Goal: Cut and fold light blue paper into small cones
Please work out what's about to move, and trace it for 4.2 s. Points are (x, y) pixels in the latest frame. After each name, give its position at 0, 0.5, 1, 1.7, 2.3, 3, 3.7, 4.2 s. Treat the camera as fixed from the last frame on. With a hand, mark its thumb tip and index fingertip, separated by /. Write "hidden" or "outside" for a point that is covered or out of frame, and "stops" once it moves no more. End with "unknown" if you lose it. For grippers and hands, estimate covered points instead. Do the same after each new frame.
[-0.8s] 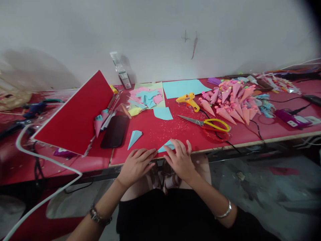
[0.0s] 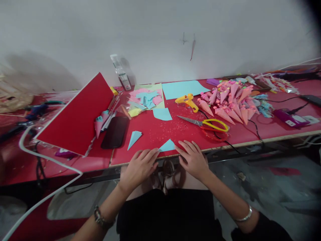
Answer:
light blue paper cone: (168, 146) (155, 142) (146, 136) stops
light blue paper piece: (162, 114) (162, 114) (171, 120) (162, 147) (161, 146) stops
left hand: (156, 163)/(161, 152) (160, 165)/(159, 148) (153, 158)/(149, 140) (162, 162)/(166, 148) (159, 155)/(162, 152) (159, 152)/(159, 154) (158, 151)/(155, 148) (155, 149)/(150, 155)
right hand: (180, 157)/(174, 147) (171, 128)/(166, 120) (169, 135)/(168, 129) (172, 159)/(167, 146) (171, 154)/(169, 153) (175, 147)/(174, 149) (168, 149)/(170, 150) (168, 149)/(171, 150)

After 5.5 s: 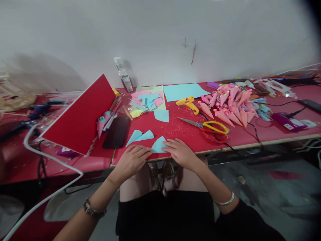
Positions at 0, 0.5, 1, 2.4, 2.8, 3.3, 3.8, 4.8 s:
light blue paper piece: (160, 145) (167, 149) (166, 146) (167, 144) (165, 145) (166, 145) (150, 132) (150, 132)
light blue paper piece: (162, 116) (162, 116) (162, 116) (162, 116) (162, 116) (162, 116) (162, 116) (165, 136)
left hand: (146, 158)/(154, 153) (164, 160)/(164, 151) (161, 154)/(158, 155) (157, 161)/(163, 151) (153, 162)/(158, 153) (154, 161)/(159, 153) (153, 162)/(159, 153) (158, 159)/(158, 142)
right hand: (172, 153)/(161, 151) (171, 159)/(167, 150) (168, 149)/(169, 149) (168, 144)/(170, 144) (169, 143)/(168, 137) (162, 160)/(158, 153) (181, 150)/(177, 143) (163, 159)/(158, 150)

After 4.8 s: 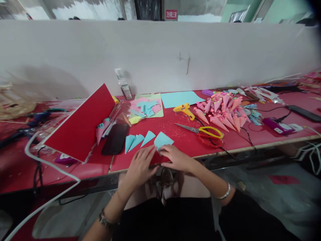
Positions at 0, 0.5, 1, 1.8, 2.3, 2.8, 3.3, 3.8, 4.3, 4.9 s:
light blue paper piece: (163, 141) (162, 152) (163, 148) (162, 149) (162, 149) (162, 149) (162, 148) (162, 148) (162, 148) (161, 151)
left hand: (156, 164)/(156, 147) (160, 165)/(164, 156) (162, 157)/(163, 156) (161, 154)/(158, 158) (160, 154)/(156, 159) (161, 155)/(157, 156) (160, 153)/(154, 158) (157, 154)/(154, 151) (157, 153)/(154, 146) (155, 154)/(158, 145)
right hand: (161, 164)/(157, 155) (171, 163)/(166, 158) (172, 155)/(172, 156) (172, 152)/(173, 153) (176, 150)/(173, 151) (169, 153)/(170, 154) (169, 152)/(171, 154) (170, 152)/(172, 154) (169, 153)/(173, 152) (176, 157)/(164, 155)

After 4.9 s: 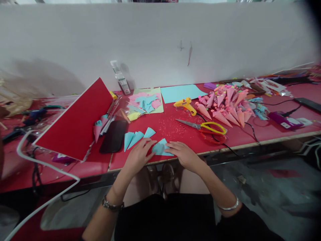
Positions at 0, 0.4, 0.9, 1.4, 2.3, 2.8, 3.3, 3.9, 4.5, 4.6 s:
light blue paper piece: (161, 149) (170, 149) (170, 149) (171, 149) (171, 148) (171, 148) (172, 148) (171, 153) (163, 150) (163, 149)
left hand: (155, 152)/(158, 143) (166, 164)/(167, 152) (166, 157)/(165, 155) (163, 152)/(159, 158) (158, 155)/(166, 151) (160, 156)/(166, 151) (160, 156)/(167, 150) (167, 156)/(167, 155) (161, 152)/(161, 154) (160, 151)/(157, 154)
right hand: (178, 155)/(164, 153) (173, 161)/(169, 152) (173, 155)/(172, 154) (172, 148)/(174, 149) (171, 159)/(165, 152) (177, 160)/(172, 152) (183, 159)/(178, 150) (178, 152)/(174, 153) (176, 149)/(168, 148) (176, 147)/(169, 146)

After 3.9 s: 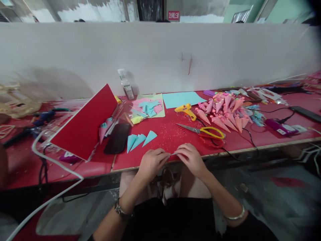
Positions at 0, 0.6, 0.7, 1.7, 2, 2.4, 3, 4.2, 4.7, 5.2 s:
light blue paper piece: (172, 155) (165, 151) (164, 151) (164, 147) (164, 145) (166, 145) (167, 142) stops
yellow hot glue gun: (186, 110) (186, 110) (186, 110) (186, 110) (186, 110) (186, 110) (185, 109) (224, 69) (269, 40) (253, 83)
left hand: (167, 158)/(168, 157) (163, 153)/(162, 155) (161, 152)/(159, 155) (162, 147)/(161, 152) (162, 145)/(161, 150) (162, 149)/(162, 151) (166, 150)/(169, 142) (161, 145)/(162, 138) stops
right hand: (178, 154)/(175, 154) (176, 150)/(169, 149) (177, 149)/(170, 148) (166, 153)/(163, 140) (167, 151)/(162, 141) (174, 146)/(170, 148) (189, 116)/(193, 109) (214, 82)/(221, 77) (245, 57)/(260, 52) (236, 100)/(248, 97)

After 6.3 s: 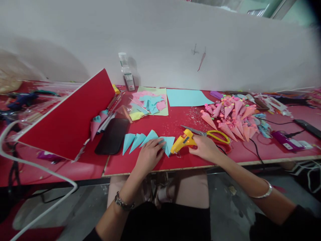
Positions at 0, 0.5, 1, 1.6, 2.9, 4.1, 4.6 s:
yellow hot glue gun: (184, 141) (186, 138) (188, 133) (190, 130) (206, 116) stops
left hand: (162, 150)/(166, 144) (162, 150)/(166, 144) (162, 150)/(166, 143) (162, 150)/(166, 144) (155, 152)/(165, 145) stops
right hand: (190, 147)/(190, 142) (192, 144)/(191, 139) (194, 139)/(193, 133) (196, 135)/(196, 131) (186, 152)/(175, 146) (170, 145)/(161, 143) (180, 150)/(168, 153)

